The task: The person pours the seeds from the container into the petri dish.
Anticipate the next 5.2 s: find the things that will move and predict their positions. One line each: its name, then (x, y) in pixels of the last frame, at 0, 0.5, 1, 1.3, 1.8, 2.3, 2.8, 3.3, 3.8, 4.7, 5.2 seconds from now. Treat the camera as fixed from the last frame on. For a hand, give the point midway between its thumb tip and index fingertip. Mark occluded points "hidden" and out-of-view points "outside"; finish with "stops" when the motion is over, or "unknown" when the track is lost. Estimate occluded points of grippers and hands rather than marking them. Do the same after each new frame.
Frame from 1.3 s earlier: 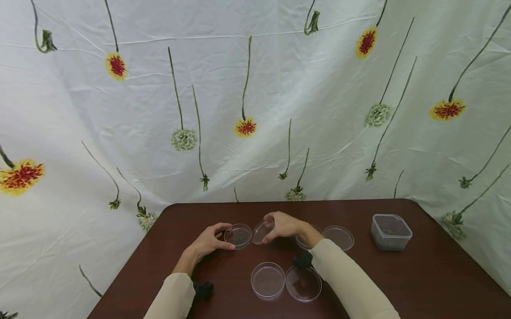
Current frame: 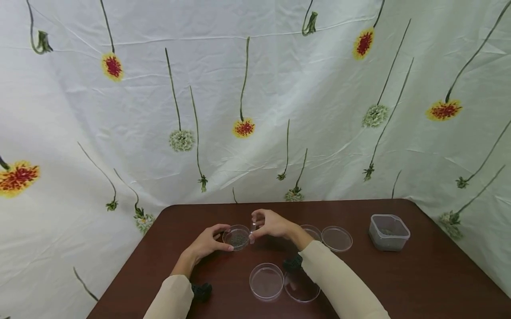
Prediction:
clear round petri dish lid: (254, 228) (250, 226) (246, 228) (245, 228) (241, 228) (237, 231) (235, 233) stops
right hand: (241, 224) (235, 225) (232, 224) (231, 224) (229, 225) (226, 229) (226, 231) (228, 235) (228, 236) (229, 236) (231, 230)

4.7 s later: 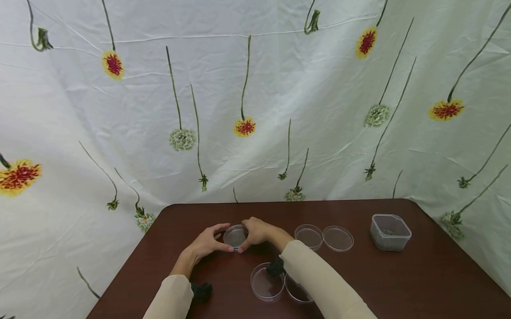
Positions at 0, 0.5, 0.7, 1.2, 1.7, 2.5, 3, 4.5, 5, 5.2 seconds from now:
left hand: (222, 234) (220, 228) (218, 223) (217, 214) (223, 208) (234, 206) (245, 206) (270, 216) (276, 220) (280, 218)
right hand: (230, 235) (232, 230) (234, 226) (241, 214) (249, 208) (267, 202) (277, 202) (309, 200) (323, 201) (328, 201)

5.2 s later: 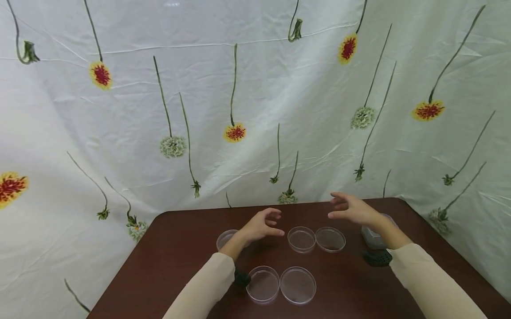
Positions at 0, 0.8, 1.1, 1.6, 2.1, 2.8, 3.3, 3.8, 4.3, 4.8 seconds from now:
square plastic seed container: (379, 232) (379, 232) (379, 232) (379, 232) (380, 232) (379, 231) (370, 226) (353, 220) (338, 215) (326, 215)
left hand: (272, 221) (284, 231) (288, 234) (289, 237) stops
right hand: (318, 202) (342, 203) (355, 204) (369, 219) (372, 227) (371, 226) (362, 221) (347, 213) (333, 210) (320, 208)

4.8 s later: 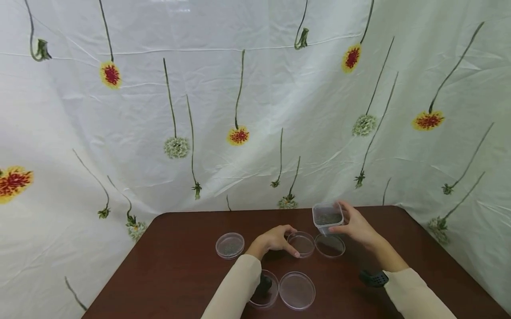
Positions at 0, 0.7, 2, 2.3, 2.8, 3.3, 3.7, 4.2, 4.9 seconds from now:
square plastic seed container: (328, 219) (318, 218) (311, 223) (310, 223) stops
right hand: (321, 213) (310, 214) (303, 220) (302, 220) stops

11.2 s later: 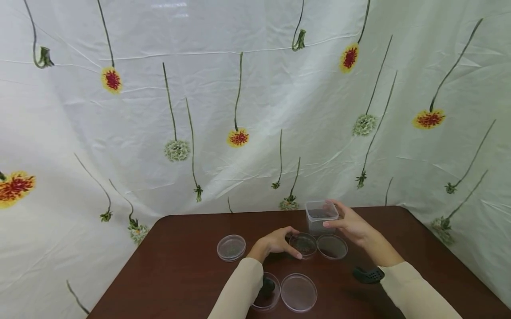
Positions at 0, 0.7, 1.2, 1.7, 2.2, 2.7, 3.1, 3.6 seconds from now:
square plastic seed container: (322, 218) (352, 224) (370, 233) (384, 242) stops
right hand: (314, 210) (344, 218) (361, 226) (374, 233) (377, 235) (380, 220) (370, 211) (346, 212)

